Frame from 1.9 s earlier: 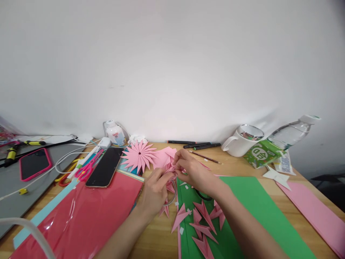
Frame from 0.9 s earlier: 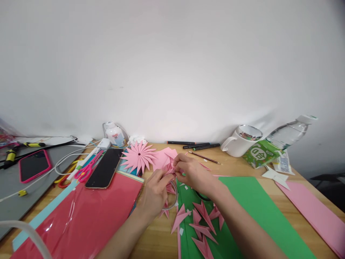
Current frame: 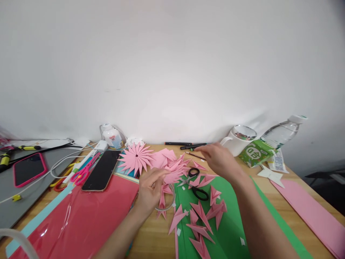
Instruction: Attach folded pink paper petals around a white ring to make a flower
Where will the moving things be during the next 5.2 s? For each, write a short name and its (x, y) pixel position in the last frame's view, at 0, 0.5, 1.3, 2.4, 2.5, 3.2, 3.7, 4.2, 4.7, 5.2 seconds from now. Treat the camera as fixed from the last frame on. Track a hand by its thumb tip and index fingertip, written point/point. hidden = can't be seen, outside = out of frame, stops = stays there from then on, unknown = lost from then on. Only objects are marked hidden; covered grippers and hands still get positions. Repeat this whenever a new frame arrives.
fan of joined pink paper petals: (175, 171) (172, 171) (172, 175) (164, 161) (165, 161) (167, 163) (167, 162) (167, 163) (165, 161) (168, 174)
left hand: (164, 175)/(171, 174) (164, 173)/(169, 169) (166, 173)/(164, 160) (161, 167)/(155, 164) (161, 167)/(155, 166) (166, 173)/(158, 172) (168, 172)/(160, 170) (169, 172)/(161, 170) (166, 171)/(159, 168) (162, 170)/(156, 156)
right hand: (203, 152)/(195, 153) (169, 171)/(168, 161) (171, 170)/(170, 161) (171, 161)/(168, 155) (170, 163)/(168, 154) (177, 157)/(175, 155) (175, 161)/(173, 155) (177, 160)/(172, 152) (176, 154)/(174, 150) (173, 166)/(171, 161)

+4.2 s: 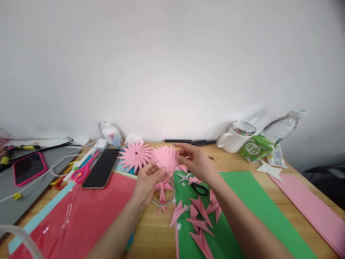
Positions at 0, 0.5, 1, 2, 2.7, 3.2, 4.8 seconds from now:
fan of joined pink paper petals: (167, 159) (164, 158) (168, 170) (164, 171) (163, 170) (164, 169) (167, 176)
left hand: (168, 169)/(160, 166) (166, 167)/(158, 165) (161, 167)/(155, 153) (166, 167)/(164, 176) (165, 167)/(167, 168) (166, 167)/(166, 162) (164, 179)/(167, 174)
right hand: (177, 157)/(171, 149) (175, 151)/(173, 147) (173, 162)/(171, 157) (172, 167)/(165, 165) (170, 164)/(165, 165) (170, 163)/(167, 162) unknown

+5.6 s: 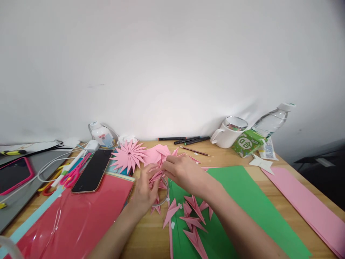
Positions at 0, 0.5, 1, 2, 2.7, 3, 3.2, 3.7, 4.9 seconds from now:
fan of joined pink paper petals: (158, 175) (156, 170) (145, 167) (160, 182) (158, 178) (159, 183) (160, 183) (164, 188) (161, 184)
white tape ring: (158, 193) (158, 193) (153, 197) (155, 171) (148, 163) (150, 164) (151, 164) (154, 166) (152, 164)
black-handled scissors: hidden hidden (187, 173) (187, 173) (186, 176) (181, 160) (182, 144) (170, 159) (177, 159)
left hand: (157, 178)/(157, 166) (153, 171)/(154, 164) (144, 163)/(141, 165) (164, 183)/(169, 181) (158, 179)/(165, 173) (159, 183)/(167, 177) (160, 184)/(168, 178) (162, 187)/(173, 182) (160, 184)/(169, 178)
right hand: (166, 170)/(169, 175) (167, 166)/(162, 167) (168, 192)/(159, 193) (170, 169)/(163, 163) (193, 176)/(183, 172) (186, 167)/(181, 159) (182, 152)/(180, 142) (165, 168)/(164, 157) (173, 171)/(170, 162)

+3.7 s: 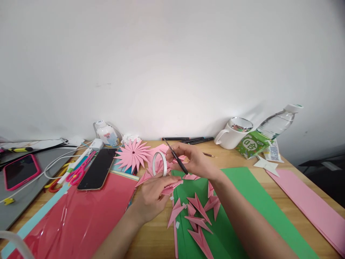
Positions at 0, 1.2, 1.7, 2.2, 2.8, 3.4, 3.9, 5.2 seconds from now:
fan of joined pink paper petals: (170, 187) (167, 183) (167, 182) (165, 178) (166, 180) (164, 177) (165, 178) (163, 172)
white tape ring: (160, 165) (157, 163) (157, 163) (155, 163) (158, 163) (152, 165) (152, 171) (149, 170)
black-handled scissors: (177, 158) (184, 158) (178, 166) (178, 166) (178, 166) (174, 158) (194, 175) (186, 161)
small white piece of tape: hidden hidden hidden hidden hidden (164, 163) (183, 174) hidden
left hand: (168, 186)/(179, 182) (166, 183)/(175, 177) (167, 183)/(175, 177) (166, 179)/(172, 175) (168, 180)/(173, 177) (165, 178)/(167, 177) (164, 177)/(167, 181) (165, 174)/(165, 167)
right hand: (171, 167)/(170, 156) (179, 170)/(177, 161) (187, 170)/(171, 165) unknown

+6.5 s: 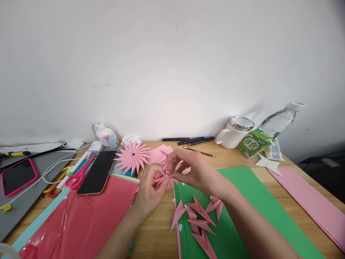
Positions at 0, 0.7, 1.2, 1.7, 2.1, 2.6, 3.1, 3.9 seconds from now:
left hand: (167, 177)/(163, 177) (165, 180)/(165, 182) (162, 182)/(167, 184) (164, 182)/(167, 185) (162, 181)/(166, 185) (161, 181)/(165, 181) (161, 183)/(165, 176) (161, 182)/(167, 173)
right hand: (173, 174)/(169, 170) (175, 175)/(169, 175) (175, 172)/(176, 177) (180, 174)/(175, 185) (192, 182)/(177, 186) (193, 185)/(174, 185) (192, 183)/(172, 184) (187, 189)/(170, 187)

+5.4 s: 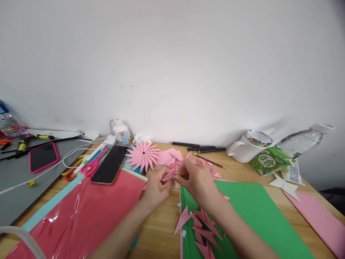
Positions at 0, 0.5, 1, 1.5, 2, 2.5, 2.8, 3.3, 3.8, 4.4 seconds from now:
left hand: (176, 176)/(172, 182) (177, 176)/(171, 166) (175, 177)/(173, 177) (173, 180)/(174, 183) (172, 179)/(174, 182) (171, 180)/(172, 173) (170, 181)/(173, 171) (170, 180)/(174, 175) (169, 180)/(173, 180) (173, 176)/(170, 182)
right hand: (180, 176)/(178, 174) (184, 168)/(180, 173) (184, 169)/(183, 176) (187, 173)/(180, 179) (183, 172)/(179, 178) (185, 175)/(177, 179) (187, 179)/(176, 181) (180, 176)/(175, 184) (180, 175)/(174, 180) (174, 171)/(172, 178)

